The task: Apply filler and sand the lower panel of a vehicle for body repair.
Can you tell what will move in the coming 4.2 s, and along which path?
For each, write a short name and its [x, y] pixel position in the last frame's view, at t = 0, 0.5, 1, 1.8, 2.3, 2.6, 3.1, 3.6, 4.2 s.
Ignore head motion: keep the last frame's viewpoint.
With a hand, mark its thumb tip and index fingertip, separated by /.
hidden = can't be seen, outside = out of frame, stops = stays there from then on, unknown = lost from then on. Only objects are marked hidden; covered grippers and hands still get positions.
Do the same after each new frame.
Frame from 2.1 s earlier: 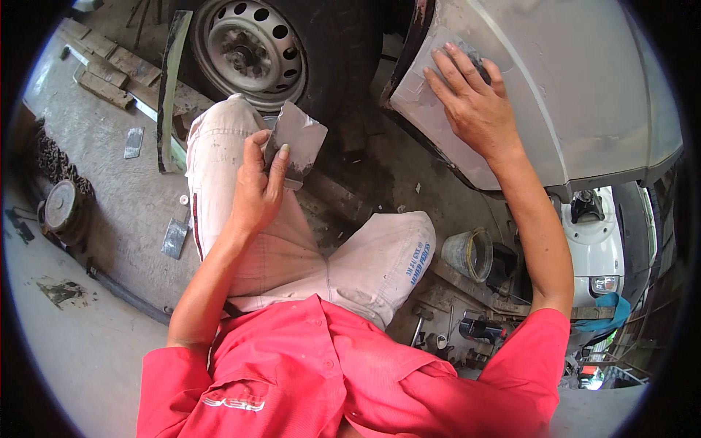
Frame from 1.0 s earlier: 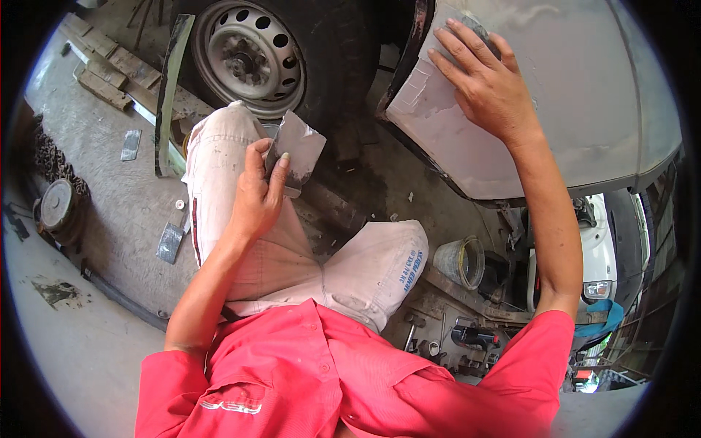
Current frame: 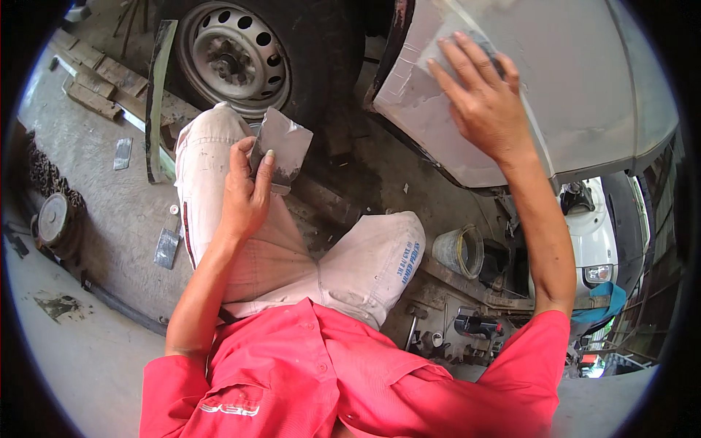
wide filler-covered putty blade: [282, 149] [285, 149] [327, 192] [302, 168] [260, 153] [263, 155] [267, 156] stops
gray metal filler spreader: [456, 50] [459, 94] [371, 176] [340, 190] [439, 44] [432, 33] [425, 61] [398, 101] [364, 144]
left hand: [269, 158]/[258, 142] [267, 157]/[265, 142] [297, 193]/[296, 164] [281, 188]/[280, 158] [245, 165]/[239, 143] [246, 165]/[240, 144] [252, 168]/[247, 146] [250, 167]/[245, 146] [246, 167]/[240, 144]
right hand: [458, 89]/[441, 69] [456, 130]/[444, 105] [393, 206]/[367, 169] [339, 222]/[334, 176] [390, 56]/[429, 26] [387, 39]/[423, 14] [390, 72]/[418, 43] [371, 111]/[389, 86] [338, 156]/[360, 131]

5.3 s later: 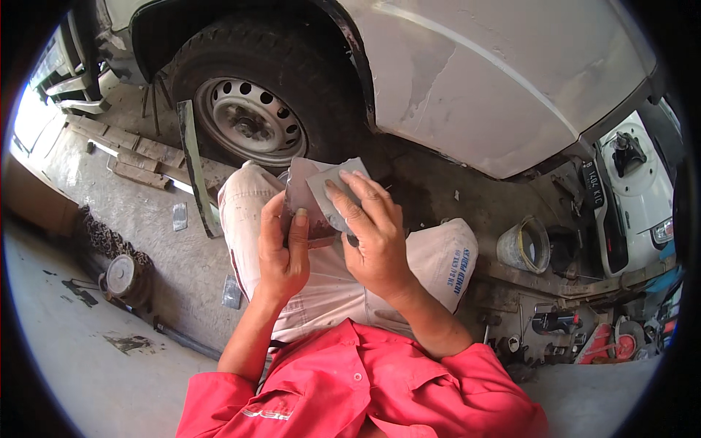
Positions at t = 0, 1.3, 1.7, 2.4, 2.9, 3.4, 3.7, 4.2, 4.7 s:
wide filler-covered putty blade: [308, 197] [295, 198] [297, 199] [296, 200] [296, 201] [303, 205] [323, 212] [278, 197] [306, 212]
gray metal filler spreader: [341, 192] [387, 38] [398, 65] [403, 109] [394, 137] [366, 175] [353, 193] [363, 87] [345, 186]
left hand: [298, 219]/[291, 193] [285, 211]/[275, 193] [288, 211]/[279, 194] [288, 212]/[279, 195] [286, 211]/[278, 195] [285, 212]/[283, 197] [295, 216]/[297, 197] [247, 204]/[243, 180] [275, 216]/[274, 191]
right hand: [347, 225]/[329, 188] [375, 54]/[367, 28] [394, 85]/[378, 55] [389, 130]/[385, 102] [383, 152]/[379, 129] [365, 198]/[364, 166] [375, 217]/[349, 194] [367, 112]/[358, 78] [346, 157]/[337, 159]

